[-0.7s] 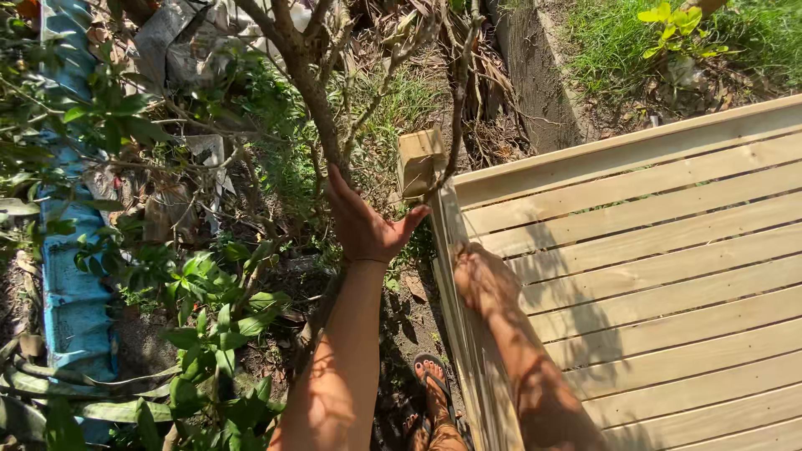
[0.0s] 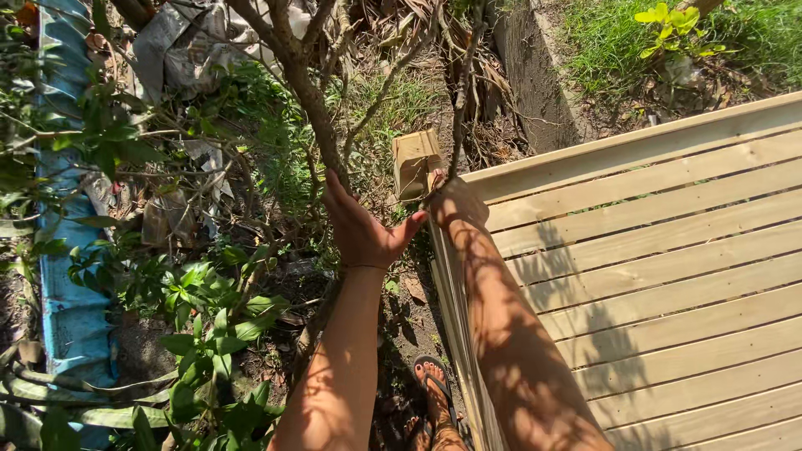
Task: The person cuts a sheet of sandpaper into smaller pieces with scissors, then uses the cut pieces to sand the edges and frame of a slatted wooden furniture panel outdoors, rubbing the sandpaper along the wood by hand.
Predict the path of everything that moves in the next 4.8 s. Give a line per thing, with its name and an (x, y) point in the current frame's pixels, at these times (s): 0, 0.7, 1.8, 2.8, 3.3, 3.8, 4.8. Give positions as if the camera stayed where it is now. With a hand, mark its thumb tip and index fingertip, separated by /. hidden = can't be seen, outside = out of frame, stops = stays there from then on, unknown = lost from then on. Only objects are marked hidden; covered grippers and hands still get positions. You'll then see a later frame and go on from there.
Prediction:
yellow-backed sandpaper piece: hidden hidden hidden (458, 275) hidden hidden outside
left hand: (421, 212)/(326, 170) (420, 209)/(327, 167) (430, 213)/(335, 172) (416, 212)/(312, 160) (512, 371)/(535, 346) outside outside
right hand: (446, 203)/(450, 203) (458, 232)/(455, 232) (468, 252)/(462, 245) (447, 269)/(445, 269) (465, 401)/(487, 377) outside outside

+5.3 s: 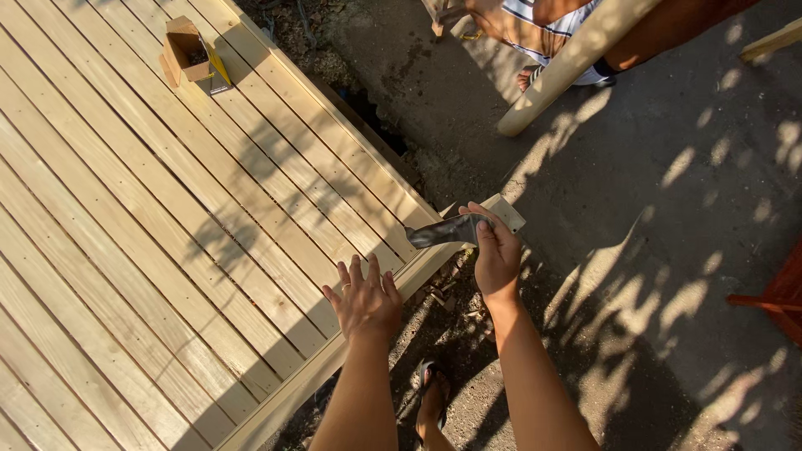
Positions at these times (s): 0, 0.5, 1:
yellow-backed sandpaper piece: (449, 231) (480, 253) (462, 261)
right hand: (478, 230)/(465, 214) (461, 228)/(450, 241) (451, 246)/(426, 252)

